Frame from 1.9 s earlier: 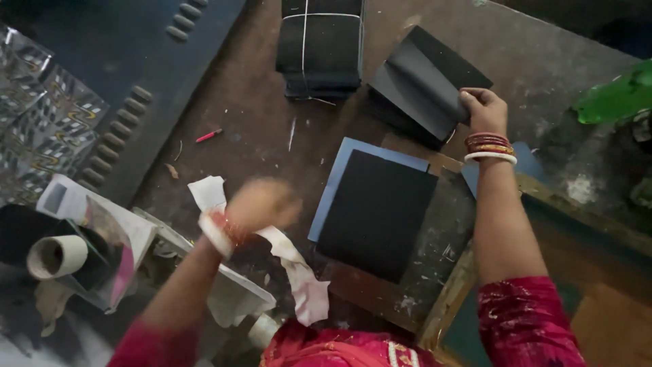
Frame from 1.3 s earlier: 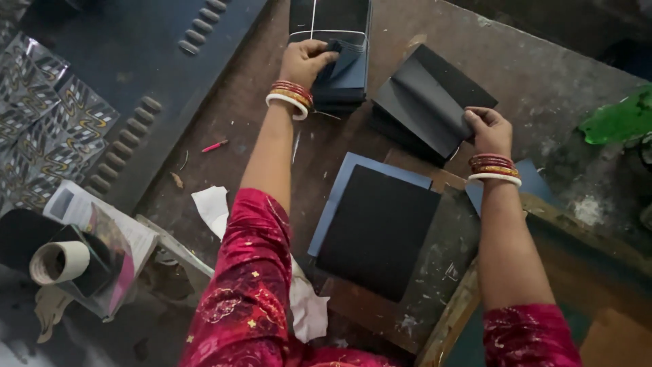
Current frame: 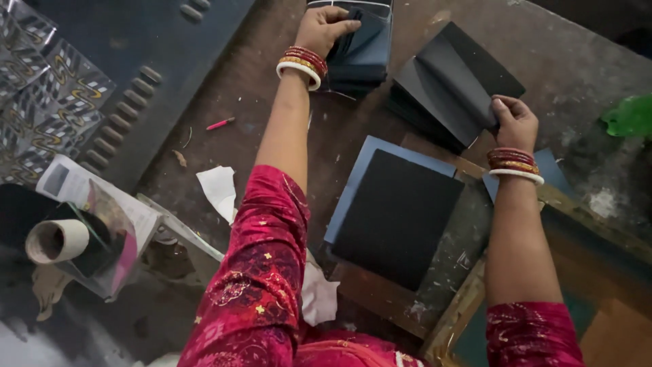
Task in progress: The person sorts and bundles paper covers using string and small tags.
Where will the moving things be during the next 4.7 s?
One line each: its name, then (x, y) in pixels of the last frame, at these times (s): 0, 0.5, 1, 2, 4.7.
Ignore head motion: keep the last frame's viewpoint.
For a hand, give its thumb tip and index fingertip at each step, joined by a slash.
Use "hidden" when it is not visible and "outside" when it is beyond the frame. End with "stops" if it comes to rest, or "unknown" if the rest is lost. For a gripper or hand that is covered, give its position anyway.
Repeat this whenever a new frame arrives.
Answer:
left hand: (358, 23)/(356, 18) (354, 26)/(352, 22) (352, 24)/(352, 22) (368, 62)/(367, 32) (325, 232)/(313, 241)
right hand: (497, 100)/(496, 96) (498, 103)/(495, 99) (499, 105)/(496, 101) (493, 104)/(491, 99) (438, 157)/(448, 135)

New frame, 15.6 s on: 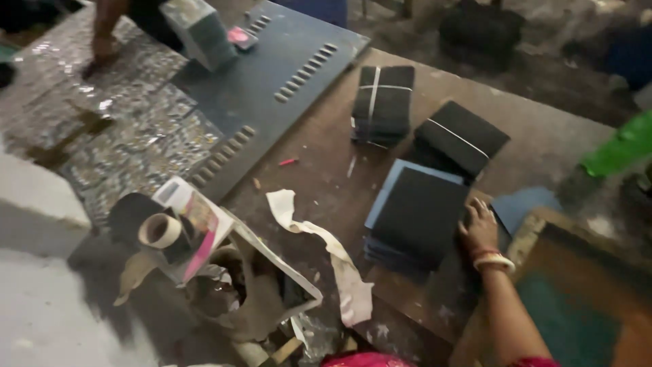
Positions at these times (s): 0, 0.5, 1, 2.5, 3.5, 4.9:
stack of blue and black paper covers: (418, 217) (418, 217) (418, 217) (331, 231) (352, 264) (350, 275)
right hand: (459, 221)/(468, 204) (465, 223)/(473, 207) (468, 219)/(469, 211) (366, 230)/(369, 219) (397, 262)/(402, 245) (454, 259)/(461, 247)

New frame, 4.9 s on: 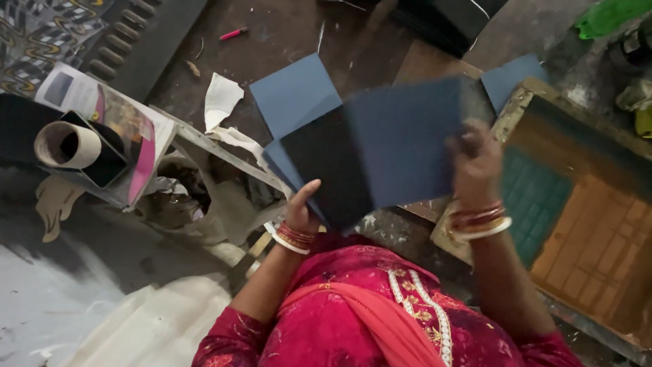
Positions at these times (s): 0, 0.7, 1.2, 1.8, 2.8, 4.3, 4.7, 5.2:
stack of blue and black paper covers: (321, 171) (331, 172) (333, 171) (338, 174) (332, 177) (321, 191) (341, 182) (342, 181)
blue paper cover: hidden hidden hidden hidden (408, 134) (419, 120) hidden hidden
black paper cover: hidden hidden hidden hidden (339, 171) (371, 156) hidden hidden
right hand: (440, 145)/(449, 132) (375, 170)/(387, 142) (379, 163)/(389, 142) (398, 166)/(406, 145) (443, 135)/(447, 112) (410, 156)/(414, 143) (372, 170)/(392, 145) (390, 164)/(395, 148)

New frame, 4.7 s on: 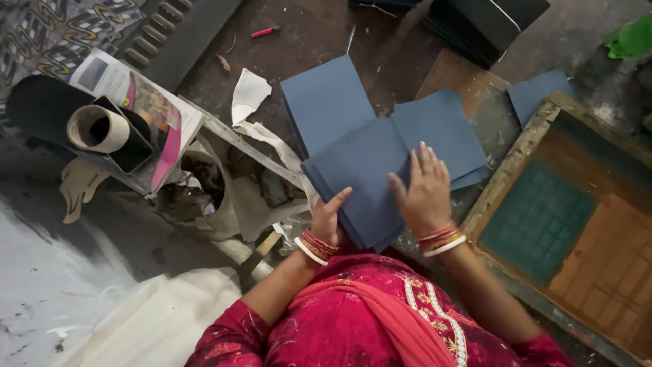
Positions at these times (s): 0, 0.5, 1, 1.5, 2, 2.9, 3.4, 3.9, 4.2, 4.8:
stack of blue and black paper covers: (362, 183) (362, 183) (354, 179) (335, 174) (329, 187) (342, 178) (349, 180) (348, 181) (337, 181) (335, 182)
small bunch of blue paper covers: hidden (375, 185) (368, 182) (383, 193) (387, 181) (460, 149) (443, 149) (443, 149) (443, 149) hidden
blue paper cover: hidden hidden hidden hidden hidden hidden (370, 175) (372, 172) (367, 174) (439, 142)
left hand: (347, 190)/(346, 177) (347, 188)/(348, 175) (344, 188)/(340, 172) (334, 190)/(335, 174) (334, 193)/(331, 178) (338, 193)/(336, 182) (349, 186)/(343, 173) (342, 187)/(334, 170) (329, 186)/(328, 171) (320, 188)/(322, 179)
right hand: (395, 173)/(417, 150) (415, 169)/(420, 154) (394, 181)/(413, 154) (414, 187)/(420, 163) (421, 172)/(414, 149) (476, 158)/(490, 127) (399, 172)/(409, 151) (401, 167)/(410, 145) (388, 173)/(398, 153) (460, 144)/(473, 120)

